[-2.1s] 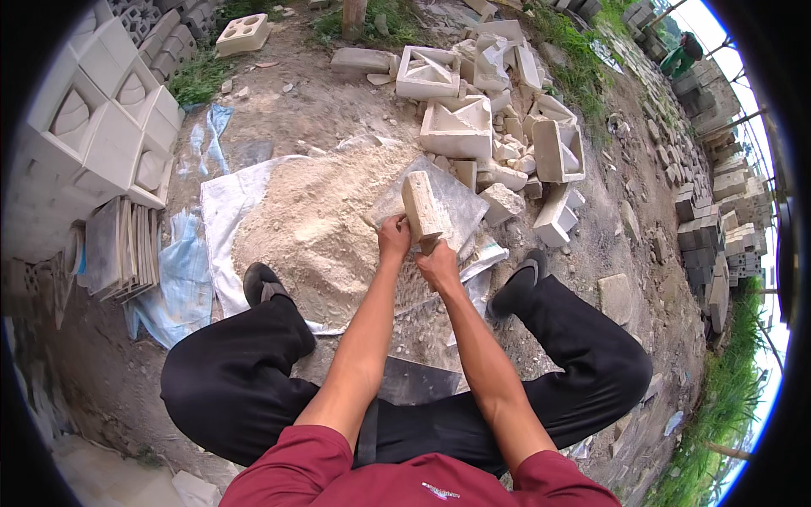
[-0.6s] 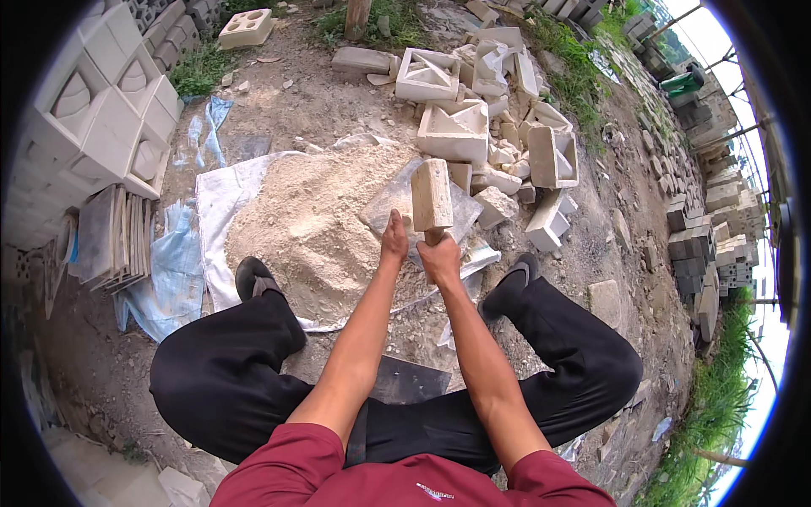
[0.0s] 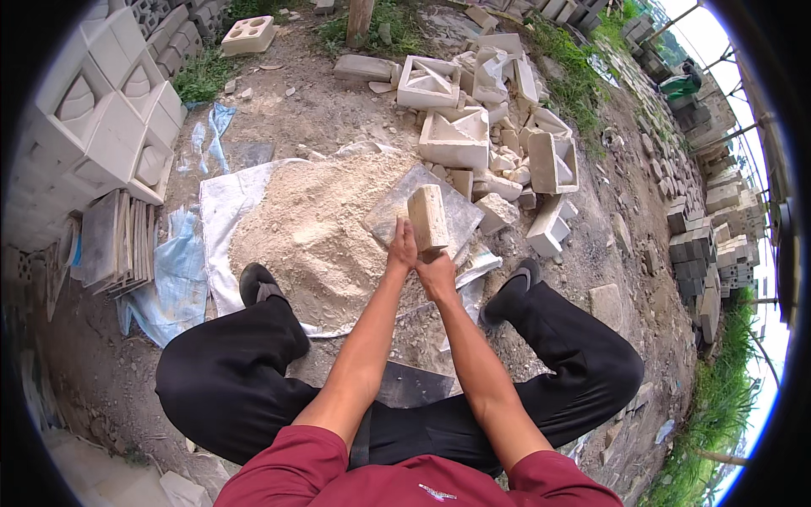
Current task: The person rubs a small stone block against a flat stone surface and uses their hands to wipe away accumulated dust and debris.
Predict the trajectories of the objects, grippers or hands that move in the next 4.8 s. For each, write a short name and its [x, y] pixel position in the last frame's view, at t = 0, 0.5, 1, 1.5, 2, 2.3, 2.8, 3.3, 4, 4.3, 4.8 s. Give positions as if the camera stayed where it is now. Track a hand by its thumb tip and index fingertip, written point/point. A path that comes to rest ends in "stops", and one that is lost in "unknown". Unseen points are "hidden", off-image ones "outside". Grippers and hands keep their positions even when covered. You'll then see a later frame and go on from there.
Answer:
wooden block mallet: [428, 222] [423, 222] [436, 218] [422, 221] [425, 220] [414, 215] [425, 209] [419, 205] [432, 213] [427, 221] [436, 208]
left hand: [406, 220]/[398, 216] [407, 232]/[399, 221] [408, 235]/[405, 232] [398, 222]/[399, 223] [384, 223]/[400, 221] [375, 222]/[391, 217] [380, 220]/[397, 219] [380, 220]/[392, 218] [401, 220]/[409, 219] [402, 219]/[416, 219] [407, 216]/[421, 214]

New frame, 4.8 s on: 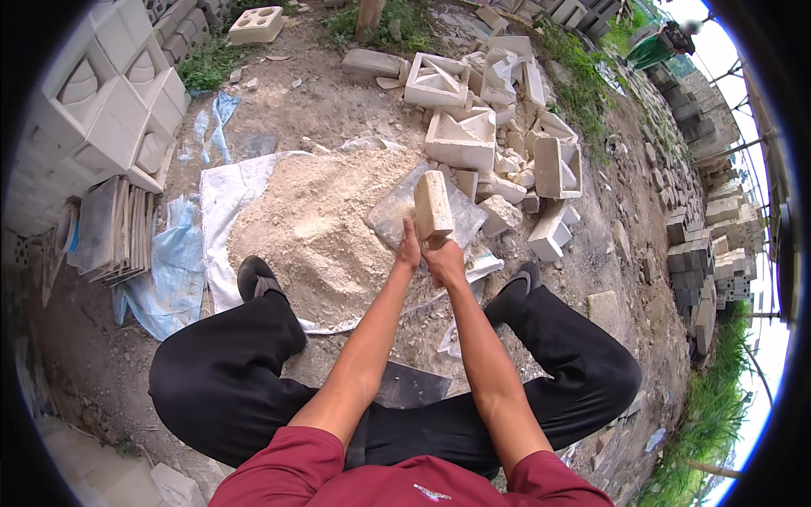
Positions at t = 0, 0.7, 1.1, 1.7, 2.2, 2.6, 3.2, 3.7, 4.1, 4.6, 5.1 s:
wooden block mallet: [433, 209] [420, 214] [417, 222] [425, 215] [422, 212] [415, 217] [450, 211] [425, 214] [415, 216] [423, 210] [424, 202]
left hand: [404, 216]/[418, 214] [385, 212]/[409, 209] [390, 218]/[396, 217] [392, 214]/[403, 211] [394, 220]/[401, 217] [384, 210]/[395, 208] [404, 207]/[404, 216] [392, 209]/[399, 210] [390, 211]/[405, 207] [386, 207]/[397, 207] [393, 207]/[408, 211]
right hand: [425, 247]/[436, 243] [413, 254]/[423, 248] [409, 259]/[421, 252] [422, 257]/[432, 252] [415, 248]/[426, 247] [411, 256]/[421, 251] [430, 246]/[437, 249] [418, 249]/[427, 251] [406, 253]/[419, 253] [416, 250]/[426, 250] [413, 240]/[425, 238]

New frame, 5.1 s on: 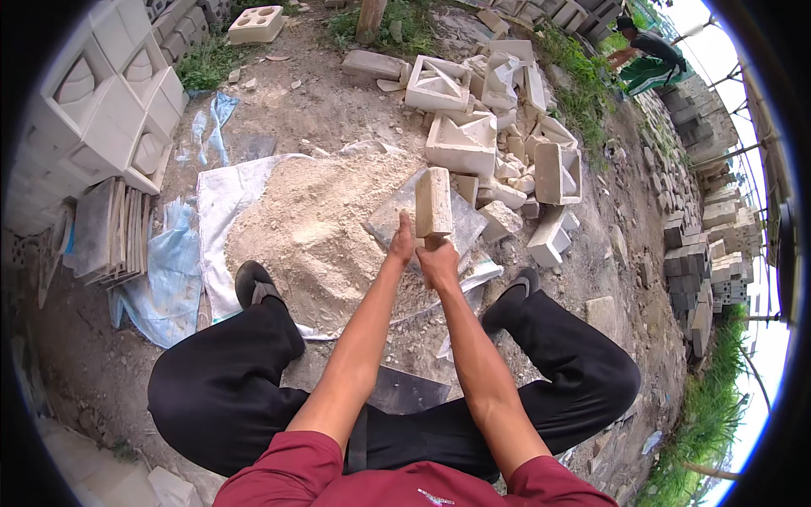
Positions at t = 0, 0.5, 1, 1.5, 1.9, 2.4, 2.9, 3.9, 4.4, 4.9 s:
wooden block mallet: [433, 208] [432, 215] [420, 216] [415, 212] [404, 216] [420, 215] [429, 211] [425, 219] stops
left hand: [402, 212]/[416, 216] [397, 211]/[411, 214] [383, 208]/[394, 207] [370, 210]/[381, 207] [370, 211]/[372, 206] [395, 216]/[407, 212] stops
right hand: [421, 246]/[433, 244] [422, 254]/[436, 252] [414, 254]/[427, 249] [411, 252]/[421, 250] [402, 254]/[414, 252] [415, 253]/[426, 255] [422, 247]/[430, 250] [416, 258]/[428, 253] [415, 259]/[427, 255] [422, 259]/[432, 259]

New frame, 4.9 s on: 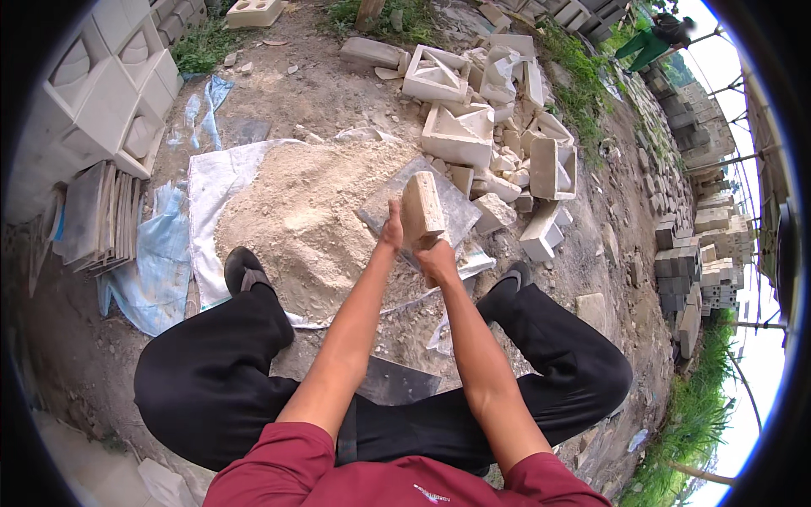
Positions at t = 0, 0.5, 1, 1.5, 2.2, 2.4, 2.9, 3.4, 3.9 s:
wooden block mallet: [422, 210] [434, 221] [467, 200] [408, 206] [412, 192] [444, 204] [401, 205] [426, 213] [430, 218]
left hand: [390, 201]/[402, 203] [325, 189]/[346, 181] [329, 192]/[349, 184] [317, 186]/[341, 175] [301, 195]/[316, 186] [311, 198]/[323, 192] [317, 188]/[328, 181] [375, 190]/[378, 192] [408, 183]/[406, 165]
right hand: [417, 248]/[427, 249] [418, 259]/[434, 258] [452, 236]/[463, 242] [402, 246]/[414, 247] [398, 231]/[410, 231] [420, 236]/[431, 239] [391, 246]/[404, 244] [430, 251]/[446, 242] [464, 217]/[478, 210]

